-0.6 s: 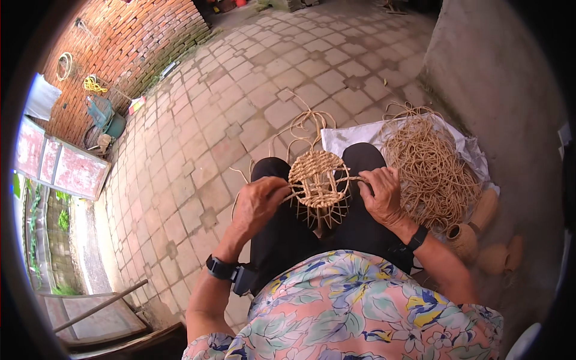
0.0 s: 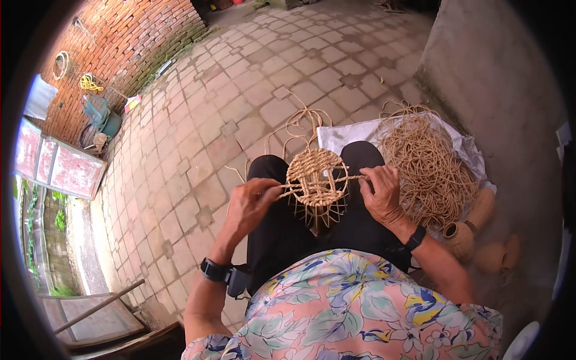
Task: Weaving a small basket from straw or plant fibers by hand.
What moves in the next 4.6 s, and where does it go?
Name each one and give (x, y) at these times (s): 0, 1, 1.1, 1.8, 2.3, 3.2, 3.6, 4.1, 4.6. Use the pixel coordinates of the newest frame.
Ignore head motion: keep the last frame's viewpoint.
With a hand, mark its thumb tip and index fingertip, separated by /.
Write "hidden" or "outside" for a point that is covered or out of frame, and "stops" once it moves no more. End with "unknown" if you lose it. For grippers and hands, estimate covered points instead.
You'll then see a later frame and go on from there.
twisted straw weaving cord: (287, 193) (299, 205) (299, 206) (249, 218) (266, 213) (272, 212) (293, 183) (293, 191) (295, 192)
left hand: (270, 189)/(269, 185) (293, 210)/(290, 204) (293, 212)/(290, 207) (299, 202)/(297, 200) (297, 213)/(303, 204) (266, 183)/(267, 181) (294, 185)/(296, 160) (287, 196)/(275, 184) (291, 198)/(285, 192)
right hand: (364, 181)/(364, 171) (328, 217)/(323, 194) (328, 217)/(323, 195) (347, 182)/(345, 174) (309, 197)/(306, 193) (289, 204)/(284, 194) (306, 178)/(301, 173) (307, 178)/(309, 172) (311, 185)/(312, 182)

